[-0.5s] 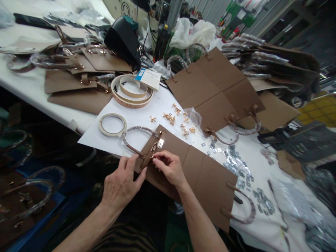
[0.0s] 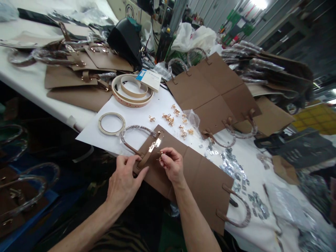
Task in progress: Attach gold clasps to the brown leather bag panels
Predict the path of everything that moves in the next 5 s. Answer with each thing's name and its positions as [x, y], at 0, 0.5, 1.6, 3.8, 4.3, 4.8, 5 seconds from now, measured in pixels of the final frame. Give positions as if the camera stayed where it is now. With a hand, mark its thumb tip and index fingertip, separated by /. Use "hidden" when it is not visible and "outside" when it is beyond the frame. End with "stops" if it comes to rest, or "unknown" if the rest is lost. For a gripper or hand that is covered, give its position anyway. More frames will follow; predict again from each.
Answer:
brown leather bag panel with handles: [183, 176] [181, 175] [178, 177] [228, 206] [201, 184] [200, 173] [196, 166]
small gold clasp: [160, 156] [146, 166] [138, 167] hidden hidden hidden hidden
left hand: [145, 168]/[140, 160] [139, 173]/[136, 175] [133, 164]/[132, 164] [174, 158]/[164, 150] [173, 133]/[168, 132] [166, 130]/[164, 132] [164, 130]/[163, 132]
right hand: [162, 155]/[161, 153] [148, 166]/[147, 163] [142, 171]/[138, 167] [254, 205]/[239, 184] [211, 174]/[204, 165] [197, 125]/[193, 124] [181, 107]/[179, 108]

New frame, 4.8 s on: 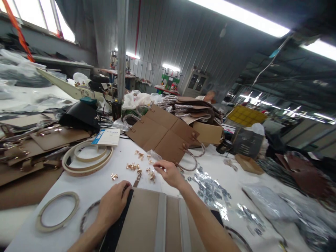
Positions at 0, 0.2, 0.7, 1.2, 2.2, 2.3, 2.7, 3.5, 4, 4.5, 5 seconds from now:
brown leather bag panel with handles: [169, 225] [164, 218] [162, 213] [160, 220] [165, 246] [166, 245] [169, 244] outside outside outside outside
silver backing washer: hidden hidden hidden hidden hidden hidden hidden [187, 192] [190, 186] [143, 209] [141, 208]
left hand: [129, 186]/[129, 188] [127, 187]/[129, 188] [125, 187]/[128, 188] [125, 187]/[128, 188] [137, 195]/[131, 193] [138, 194]/[131, 194] [137, 194]/[128, 198] [146, 203]/[139, 200] [142, 201]/[139, 205] [139, 223]/[139, 200] [125, 230]/[123, 218]
right hand: [155, 168]/[153, 168] [140, 155]/[140, 155] [138, 153]/[137, 151] [132, 157]/[129, 151] [146, 222]/[141, 215] [146, 222]/[142, 215] [196, 191]/[192, 186] [190, 195]/[189, 193] [191, 190]/[191, 189] [144, 212]/[145, 209] [142, 211]/[140, 209]

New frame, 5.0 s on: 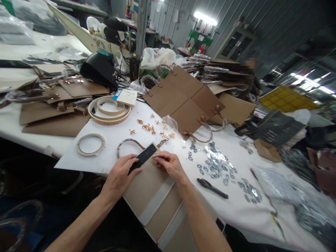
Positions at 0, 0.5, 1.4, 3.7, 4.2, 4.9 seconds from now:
brown leather bag panel with handles: [165, 204] [161, 201] [158, 201] hidden hidden [163, 200]
silver backing washer: [154, 157] [142, 161] [138, 161] hidden hidden hidden
right hand: [155, 158]/[153, 158] [146, 159]/[143, 160] [141, 157]/[137, 159] [199, 151]/[209, 151] [183, 152]/[190, 144] [219, 156]/[219, 157]

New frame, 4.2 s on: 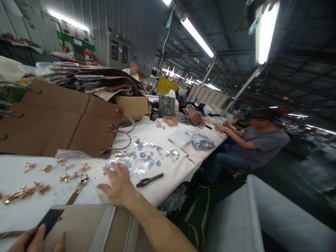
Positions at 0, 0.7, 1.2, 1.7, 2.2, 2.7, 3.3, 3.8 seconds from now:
silver backing washer: hidden [146, 152] [78, 188] [54, 214] [50, 223] stops
right hand: [102, 183]/[109, 165] [144, 152]/[145, 153] [77, 193]/[82, 188] [51, 215]/[60, 213] [52, 222]/[52, 223] [50, 224]/[55, 222] [49, 224]/[53, 223] [52, 224]/[53, 224]

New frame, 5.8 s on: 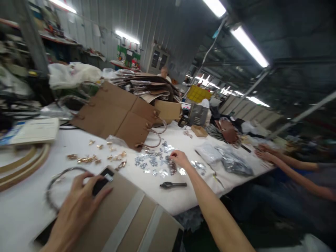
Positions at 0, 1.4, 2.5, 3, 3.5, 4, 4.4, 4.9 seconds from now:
brown leather bag panel with handles: hidden outside outside outside outside [116, 249] [129, 234] [129, 236]
silver backing washer: [171, 157] [59, 225] [58, 227] [58, 227] [59, 228] [67, 222] stops
dark metal punch tool: [173, 185] [173, 185] [173, 185] [173, 185] [173, 185] [173, 185] [173, 187] [158, 165]
right hand: [169, 157]/[171, 157] [65, 220]/[59, 223] [64, 223]/[58, 224] [63, 225]/[55, 225] [64, 225]/[56, 225] [106, 193]/[103, 182] [172, 185]/[168, 179] [155, 163]/[152, 163]

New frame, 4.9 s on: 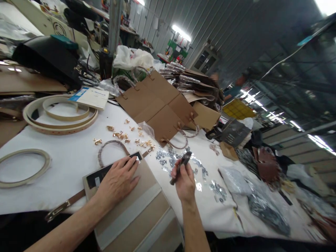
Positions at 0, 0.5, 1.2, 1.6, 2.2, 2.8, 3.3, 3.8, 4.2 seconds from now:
brown leather bag panel with handles: [139, 220] [136, 214] [135, 214] [138, 212] [137, 215] [138, 216] [133, 223] [132, 220] [129, 216]
dark metal punch tool: [181, 167] [157, 157] [145, 146] [155, 147] [144, 146] [149, 154] [147, 166] [139, 168] [135, 163]
left hand: [139, 176]/[140, 163] [138, 175]/[141, 164] [138, 174]/[139, 166] [137, 175]/[139, 167] [137, 175]/[138, 164] [137, 175]/[138, 164] [121, 174]/[123, 165] [118, 170]/[120, 165] [117, 170]/[120, 166]
right hand: [182, 165]/[178, 163] [163, 146]/[160, 159] [138, 139]/[143, 149] [156, 134]/[159, 145] [137, 137]/[144, 146] [144, 144]/[148, 157] [147, 153]/[150, 167] [138, 156]/[140, 170] [131, 151]/[134, 165]

